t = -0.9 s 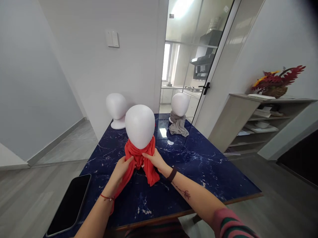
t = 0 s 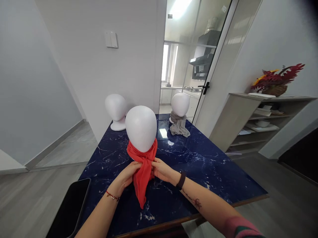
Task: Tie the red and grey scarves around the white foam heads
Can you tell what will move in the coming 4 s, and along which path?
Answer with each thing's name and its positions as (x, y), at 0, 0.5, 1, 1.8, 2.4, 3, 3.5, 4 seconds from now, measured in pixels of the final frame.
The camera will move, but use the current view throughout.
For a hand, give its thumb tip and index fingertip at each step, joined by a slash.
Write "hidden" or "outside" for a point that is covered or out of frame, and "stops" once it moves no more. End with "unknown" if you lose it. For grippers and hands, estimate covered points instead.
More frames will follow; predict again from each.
left hand: (146, 167)/(148, 168) (147, 169)/(146, 164) (148, 173)/(148, 168) (142, 158)/(147, 159) (144, 163)/(143, 159) (143, 163)/(142, 162) (147, 159)/(146, 165) (146, 160)/(147, 159)
right hand: (147, 162)/(144, 161) (150, 169)/(146, 161) (156, 165)/(150, 159) (150, 176)/(154, 177) (149, 158)/(147, 158) (152, 154)/(152, 151) (152, 157)/(153, 153) (155, 152)/(162, 145)

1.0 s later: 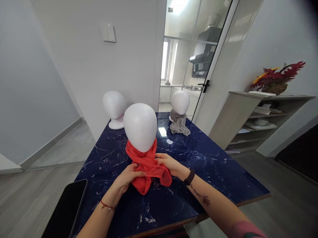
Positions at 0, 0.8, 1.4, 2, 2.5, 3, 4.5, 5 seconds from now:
coral red scarf: (145, 165) (143, 165) (142, 160) (142, 159) stops
left hand: (148, 174)/(148, 168) (142, 158)/(146, 159) (143, 163)/(142, 159) (142, 163)/(142, 162) (147, 159)/(146, 164) (146, 160)/(147, 159) (145, 165)/(143, 173) (143, 166)/(142, 172)
right hand: (156, 165)/(150, 158) (150, 176)/(154, 177) (149, 158)/(147, 158) (152, 154)/(152, 151) (152, 157)/(153, 152) (155, 151)/(163, 144) (154, 155)/(152, 155) (144, 175)/(145, 174)

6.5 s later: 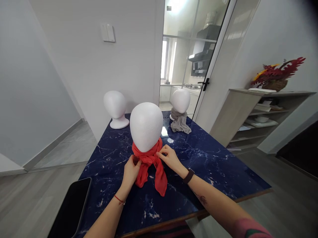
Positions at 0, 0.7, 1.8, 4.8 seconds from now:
coral red scarf: (148, 160) (148, 160) (148, 158) (195, 130)
white foam head: (146, 127) (146, 127) (144, 127) (198, 112)
left hand: (141, 159)/(140, 158) (136, 153)/(139, 153) (134, 148)/(136, 146) (151, 153)/(151, 148)
right hand: (157, 152)/(159, 157) (159, 151)/(158, 148) (159, 141)/(157, 137) (217, 125)/(216, 125)

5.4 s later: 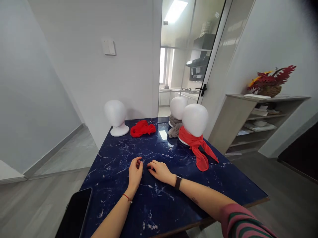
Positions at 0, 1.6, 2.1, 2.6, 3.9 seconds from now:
white foam head: (116, 116) (116, 115) (135, 131) (135, 137) (133, 138)
bright red scarf: (143, 129) (156, 145) (172, 150) (180, 149) (186, 113)
left hand: (142, 162)/(142, 159) (125, 127)/(117, 126) (143, 148)/(134, 144) (143, 155)/(133, 151) (139, 189)/(144, 189)
right hand: (150, 170)/(148, 167) (165, 157)/(163, 157) (188, 147)/(185, 147) (200, 141)/(189, 144) (223, 46)/(215, 56)

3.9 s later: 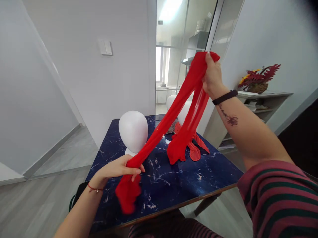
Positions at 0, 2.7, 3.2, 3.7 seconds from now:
bright red scarf: (176, 109) (134, 101) (152, 138) (146, 161)
left hand: (140, 173)/(144, 174) (99, 125)/(101, 120) (115, 149)/(116, 143) (133, 159)/(135, 155)
right hand: (207, 52)/(201, 60) (152, 95)/(148, 99) (156, 137)/(155, 141) (142, 159)/(141, 161)

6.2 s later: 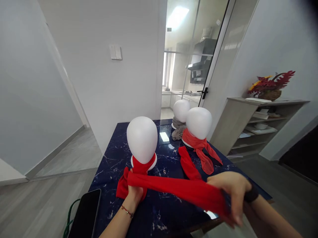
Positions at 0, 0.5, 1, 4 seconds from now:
bright red scarf: (166, 185) (152, 123) (159, 162) (139, 171)
left hand: (132, 169)/(137, 164) (137, 166)/(139, 161) (143, 167)/(141, 162) (145, 167)/(142, 163)
right hand: (247, 221)/(214, 212) (141, 104)/(136, 100) (167, 130)/(167, 131) unknown

